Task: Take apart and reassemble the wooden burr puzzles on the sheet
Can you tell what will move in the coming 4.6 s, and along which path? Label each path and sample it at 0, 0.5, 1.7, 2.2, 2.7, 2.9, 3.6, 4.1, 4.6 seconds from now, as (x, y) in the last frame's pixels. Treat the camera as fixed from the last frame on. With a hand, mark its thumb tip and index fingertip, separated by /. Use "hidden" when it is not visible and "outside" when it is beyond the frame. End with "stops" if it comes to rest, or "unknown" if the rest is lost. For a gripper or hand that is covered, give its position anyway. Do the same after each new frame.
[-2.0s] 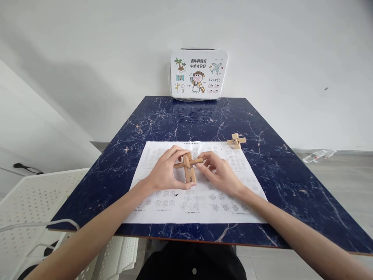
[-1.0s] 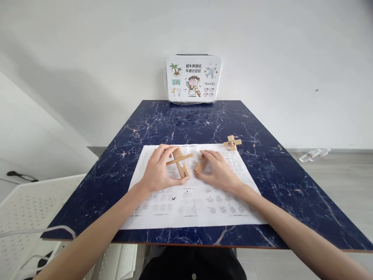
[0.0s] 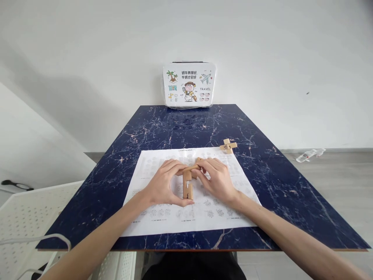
flat wooden piece with closed slot: (189, 168) (192, 160) (189, 168) (201, 153) (205, 170) (205, 170) (193, 173) (183, 172) (167, 164)
flat notched wooden piece marked 3: (188, 186) (188, 173) (182, 186) (184, 187) (176, 167) (176, 166) (175, 179) (175, 177) (158, 171)
flat notched wooden piece: (197, 169) (196, 169) (196, 169) (196, 169) (196, 169) (196, 169) (184, 174) (179, 174) (163, 167)
left hand: (193, 202)/(192, 170) (188, 179)/(183, 157) (178, 184)/(184, 187) (184, 185)/(185, 191) (179, 163)/(178, 163) (175, 161)/(176, 160) (179, 166)/(179, 162) (187, 180)/(187, 167) (166, 160)/(164, 155)
right hand: (195, 169)/(194, 171) (200, 162)/(201, 166) (194, 170)/(197, 176) (206, 154)/(210, 161) (205, 156)/(210, 164) (204, 158)/(207, 157) (199, 168)/(195, 166) (202, 174)/(194, 170) (200, 171)/(194, 167)

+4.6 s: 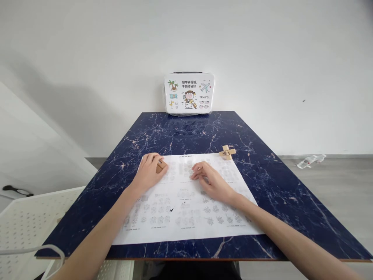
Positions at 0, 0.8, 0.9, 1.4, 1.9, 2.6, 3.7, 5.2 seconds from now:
flat wooden piece with closed slot: (168, 170) (148, 159) stops
flat notched wooden piece marked 3: (160, 177) (138, 168) stops
flat notched wooden piece: (165, 174) (143, 163) stops
small pale wooden burr puzzle: (227, 152) (227, 152) (228, 150) (226, 152) (193, 165) (184, 175) (184, 174) (185, 183)
left hand: (167, 166)/(165, 161) (169, 168)/(170, 170) (171, 170)/(171, 172) (172, 172)/(173, 175) (183, 181)/(180, 166) (191, 189)/(188, 166) (190, 184)/(188, 165) (188, 176)/(191, 166)
right hand: (200, 178)/(194, 173) (210, 159)/(213, 152) (213, 157)/(218, 149) (216, 154)/(222, 149) (200, 167)/(203, 172) (191, 181)/(189, 175) (192, 177)/(190, 176) (192, 178)/(189, 173)

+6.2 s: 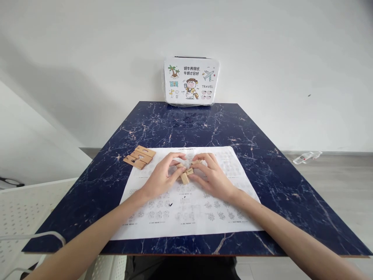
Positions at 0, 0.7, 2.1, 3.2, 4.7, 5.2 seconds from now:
small pale wooden burr puzzle: (185, 173) (191, 168) (193, 166) (187, 164) (167, 163) (154, 160)
left hand: (185, 167)/(187, 158) (187, 174)/(187, 165) (181, 166)/(181, 159) (190, 183)/(184, 154) (172, 165)/(173, 162) (173, 169)/(183, 164)
right hand: (191, 175)/(189, 172) (196, 166)/(198, 171) (206, 154)/(209, 164) (195, 173)/(190, 156) (199, 169)/(193, 164) (199, 169)/(193, 166)

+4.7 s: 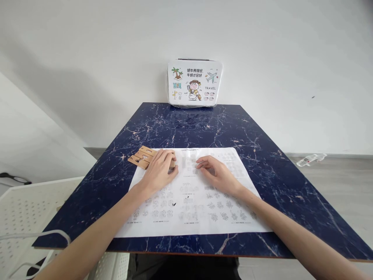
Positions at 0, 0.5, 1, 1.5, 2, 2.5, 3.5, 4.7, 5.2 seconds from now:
flat wooden piece with closed slot: (147, 151) (147, 151) (147, 151) (147, 151) (147, 151) (147, 151) (151, 151) (138, 195) (173, 198)
flat notched wooden piece marked 3: (138, 162) (138, 162) (138, 162) (138, 162) (138, 162) (138, 162) hidden (130, 221) (170, 227)
flat notched wooden piece: (143, 156) (143, 156) (143, 156) (143, 156) (143, 156) (143, 156) (147, 157) (135, 208) (173, 213)
small pale wooden burr puzzle: (171, 163) (158, 161) stops
left hand: (175, 165)/(177, 162) (177, 169)/(187, 164) (186, 182)/(189, 187) (186, 182)/(189, 187) (186, 181)/(188, 187) (185, 179)/(187, 186) (149, 144)/(151, 144) (130, 207)/(139, 184) (170, 212)/(176, 187)
right hand: (202, 169)/(197, 164) (202, 169)/(196, 166) (202, 178)/(194, 182) (202, 179)/(194, 184) (202, 180)/(195, 188) (202, 180)/(197, 189) stops

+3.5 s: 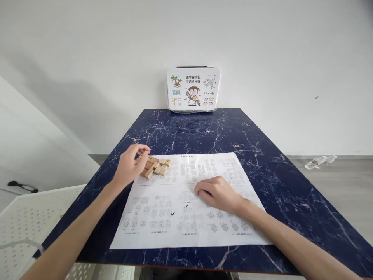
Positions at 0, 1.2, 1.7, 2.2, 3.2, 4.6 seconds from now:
flat wooden piece with closed slot: (150, 159) (138, 204) (173, 207) (189, 198) (188, 194) (202, 161)
flat notched wooden piece marked 3: hidden (129, 232) (168, 239) (189, 226) (179, 214) (179, 214)
flat notched wooden piece: (146, 165) (135, 217) (172, 223) (190, 212) (187, 212) (182, 162)
left hand: (148, 153)/(150, 152) (130, 216)/(138, 193) (169, 222)/(175, 196) (184, 212)/(187, 187) (178, 215)/(181, 207) (182, 166)/(187, 167)
right hand: (202, 188)/(198, 198) (202, 188)/(198, 197) (203, 188)/(199, 197) (202, 186)/(196, 191) (195, 200)/(190, 193) (209, 163)/(208, 173)

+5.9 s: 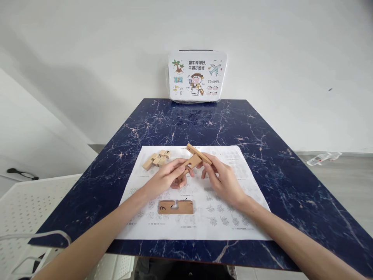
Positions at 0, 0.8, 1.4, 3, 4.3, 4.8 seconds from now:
flat wooden piece with closed slot: (199, 154) (204, 152) (202, 153) (188, 178) (195, 178) (196, 178)
flat notched wooden piece marked 3: (175, 207) (175, 207) (180, 186) (178, 191) (192, 191) (193, 192)
flat notched wooden piece: (191, 164) (188, 179) stops
left hand: (189, 167)/(195, 166) (182, 183)/(176, 187) (176, 186)/(173, 191) (176, 189)/(180, 193) unknown
right hand: (205, 165)/(198, 156) (210, 159)/(203, 154) (209, 160)/(201, 157) (194, 191)/(187, 173) (195, 185)/(197, 175) (197, 185)/(197, 176)

